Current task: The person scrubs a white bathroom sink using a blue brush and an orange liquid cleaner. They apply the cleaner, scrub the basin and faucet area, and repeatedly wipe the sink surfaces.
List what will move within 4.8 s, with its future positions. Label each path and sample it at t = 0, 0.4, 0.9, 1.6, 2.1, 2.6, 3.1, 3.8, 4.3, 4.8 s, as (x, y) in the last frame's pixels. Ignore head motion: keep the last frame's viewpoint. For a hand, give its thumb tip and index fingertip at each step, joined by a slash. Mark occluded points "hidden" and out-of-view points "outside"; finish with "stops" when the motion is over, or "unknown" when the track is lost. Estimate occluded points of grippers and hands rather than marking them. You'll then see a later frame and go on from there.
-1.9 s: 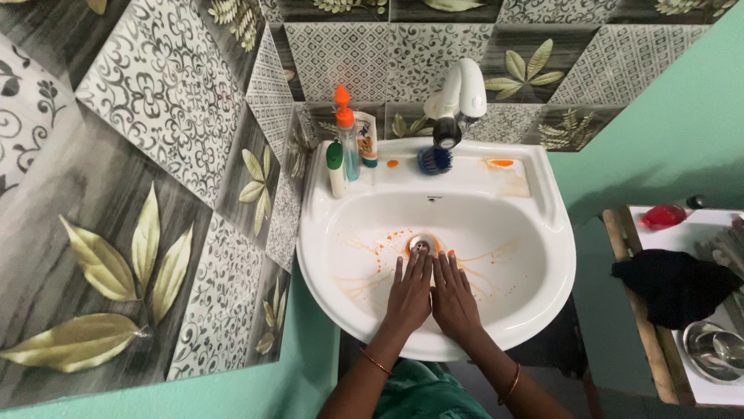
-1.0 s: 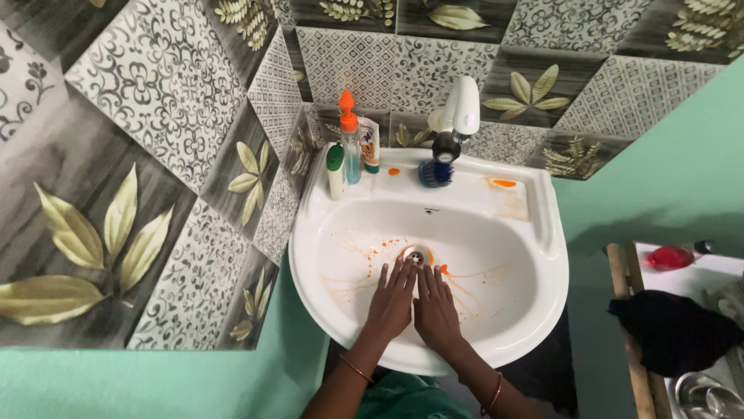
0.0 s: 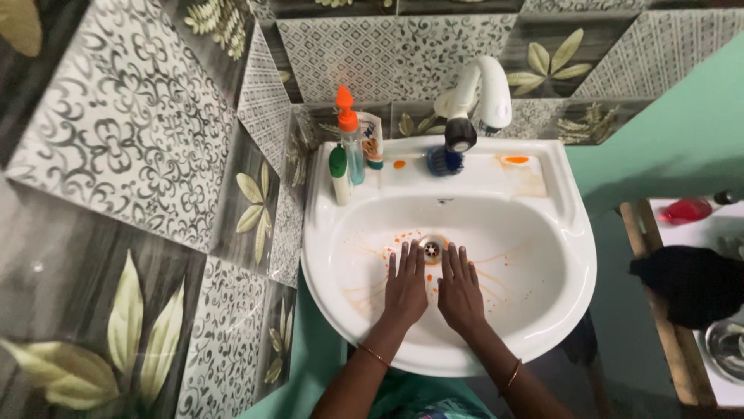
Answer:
clear pump bottle with orange top: (350, 140) (350, 140) (350, 140) (338, 140) (342, 138) (449, 225) (472, 269) (480, 273) (456, 276) (457, 285)
left hand: (418, 283)/(421, 248) (421, 286)/(422, 251) (419, 283)/(415, 252) (346, 133)/(310, 105) (349, 129)/(329, 107) (468, 210)/(437, 193) (467, 258)/(457, 240) (342, 256)/(339, 239) (345, 261)/(344, 242) (351, 265)/(349, 244)
right hand: (442, 281)/(447, 251) (445, 283)/(452, 252) (436, 279)/(439, 254) (423, 256)/(427, 232) (447, 248)/(454, 224) (438, 260)/(472, 215) (465, 268)/(506, 216) (447, 271)/(438, 217) (412, 284)/(395, 233) (423, 288)/(401, 240)

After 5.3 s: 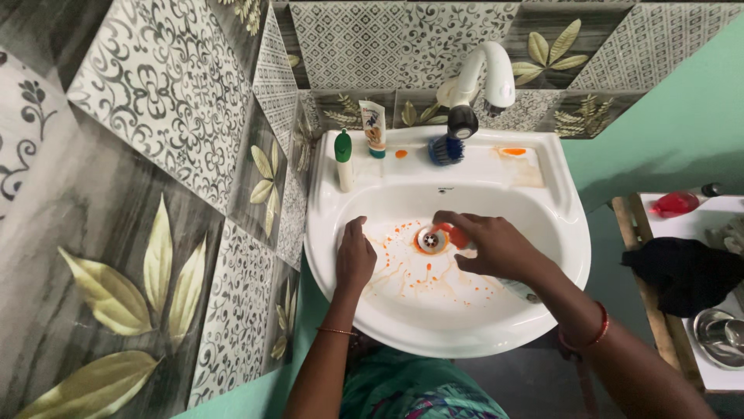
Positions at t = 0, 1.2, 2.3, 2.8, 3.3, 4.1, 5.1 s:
clear pump bottle with orange top: (486, 258) (550, 229) (532, 260) (470, 252) (469, 257) (557, 148) (555, 143)
left hand: (363, 238)/(362, 219) (386, 230)/(390, 211) (381, 216)/(399, 189) (365, 226)/(376, 207) (357, 222)/(364, 205) (375, 230)/(383, 211) (409, 211)/(406, 183)
right hand: (459, 262)/(436, 218) (520, 219)/(511, 174) (497, 249)/(493, 209) (437, 245)/(423, 209) (434, 250)/(423, 208) (545, 137)/(586, 113) (431, 164)/(462, 138)

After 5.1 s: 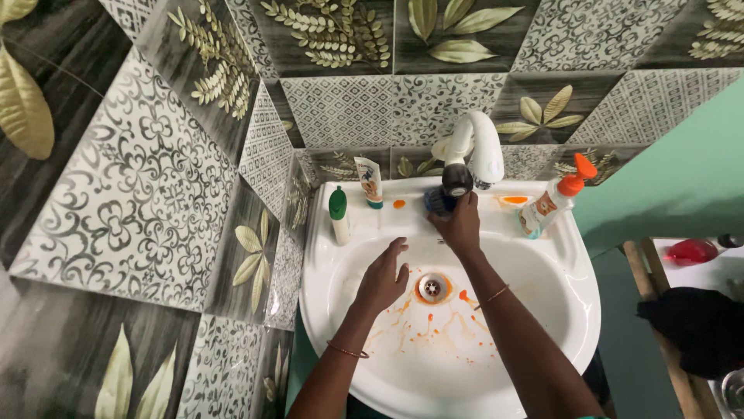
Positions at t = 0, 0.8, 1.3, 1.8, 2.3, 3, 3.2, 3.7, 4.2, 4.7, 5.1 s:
blue long-handled scrub brush: (441, 201) (480, 195) (534, 221) (475, 262) (479, 312) (451, 326) (436, 301) (450, 317) (423, 317) (419, 320) (410, 304)
left hand: (405, 266)/(402, 238) (417, 254)/(411, 228) (453, 244)/(446, 218) (470, 316)/(459, 304) (392, 302)/(389, 289) (372, 303)/(371, 290) (370, 304)/(367, 290) (357, 295)/(363, 275) (357, 291)/(364, 272) (358, 293)/(366, 272) (347, 281)/(348, 255)
right hand: (428, 215)/(460, 189) (483, 193)/(497, 185) (573, 228)/(594, 203) (484, 267)/(474, 263) (471, 309)/(478, 316) (442, 329)/(447, 330) (428, 303)/(431, 303) (443, 320)/(451, 323) (398, 311)/(388, 286) (400, 310)/(381, 284) (397, 294)/(390, 270)

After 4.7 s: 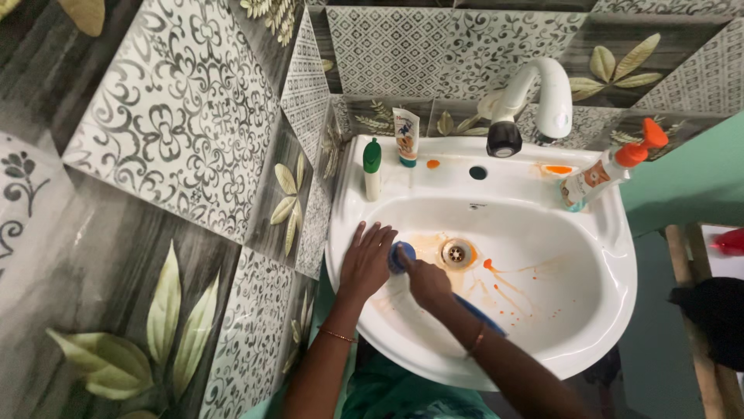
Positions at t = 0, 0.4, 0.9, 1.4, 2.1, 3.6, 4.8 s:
blue long-handled scrub brush: (438, 285) (430, 269) (424, 279) (475, 311) (546, 282) (551, 270) (575, 261)
left hand: (382, 251)/(392, 231) (373, 237)/(376, 211) (367, 232)/(367, 212) (369, 231)/(372, 217) (445, 285)/(449, 267) (483, 285)/(496, 266) (502, 289)/(517, 266)
right hand: (419, 274)/(402, 247) (417, 258)/(412, 233) (406, 266)/(403, 242) (436, 306)/(421, 282) (518, 280)/(503, 259) (521, 282)/(513, 274) (545, 272)/(541, 266)

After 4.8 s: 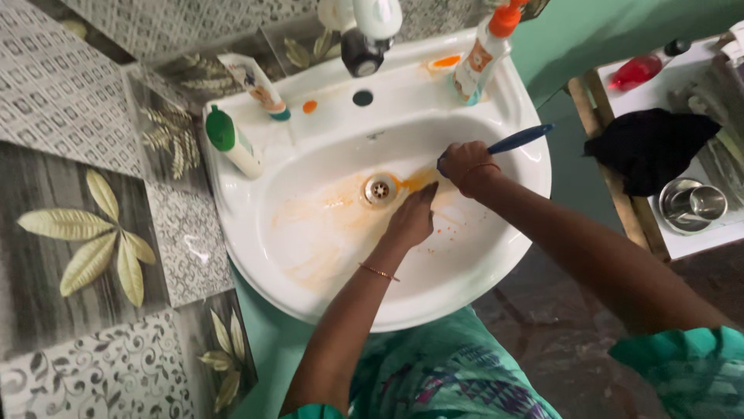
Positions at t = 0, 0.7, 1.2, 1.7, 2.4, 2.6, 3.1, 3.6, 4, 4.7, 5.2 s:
blue long-handled scrub brush: (488, 150) (459, 198) (466, 179) (480, 160) (463, 167) (438, 195) (455, 177) (413, 197) (397, 195) (359, 208) (371, 211)
left hand: (429, 212)/(434, 182) (410, 232)/(416, 214) (405, 238)/(407, 221) (390, 246)/(395, 235) (376, 241)/(378, 227) (373, 237)/(368, 217) (378, 246)/(371, 225) (349, 243)/(349, 207) (347, 237)/(344, 203) (335, 249)/(328, 215) (318, 268)/(314, 242)
right hand: (465, 175)/(459, 170) (430, 238)/(420, 227) (440, 202)/(441, 194) (457, 189)/(457, 181) (428, 184)/(429, 180) (400, 203)/(397, 200) (421, 179)/(410, 171) (375, 204)/(365, 185) (376, 205)/(347, 181) (342, 200)/(327, 185) (335, 213)/(318, 196)

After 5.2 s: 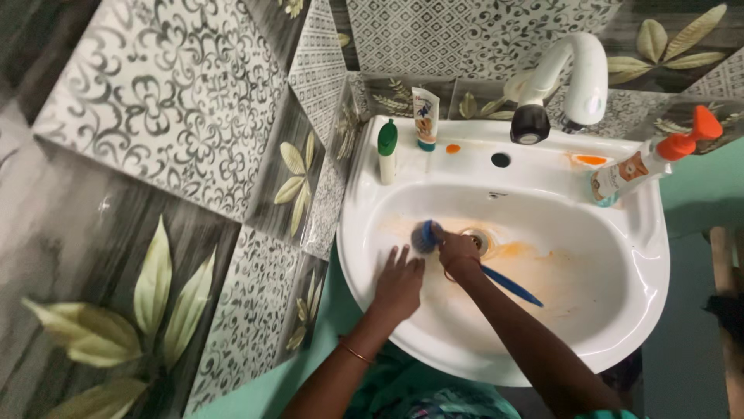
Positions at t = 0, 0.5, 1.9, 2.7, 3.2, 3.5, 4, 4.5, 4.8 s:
blue long-handled scrub brush: (470, 262) (460, 271) (428, 271) (530, 306) (497, 293) (501, 260) (521, 287) (534, 294) (515, 268)
left hand: (413, 282)/(420, 259) (384, 248)/(381, 220) (383, 242)/(376, 217) (409, 254)/(404, 235) (414, 270)/(423, 255) (448, 278)/(458, 259) (464, 266)/(479, 242) (468, 272)/(482, 248) (460, 261)/(472, 238)
right hand: (438, 247)/(431, 226) (432, 258)/(425, 235) (410, 263)/(408, 241) (499, 299)/(473, 275) (477, 305)/(442, 262) (475, 268)/(455, 227) (492, 286)/(483, 265) (503, 290)/(496, 247) (490, 275)/(479, 232)

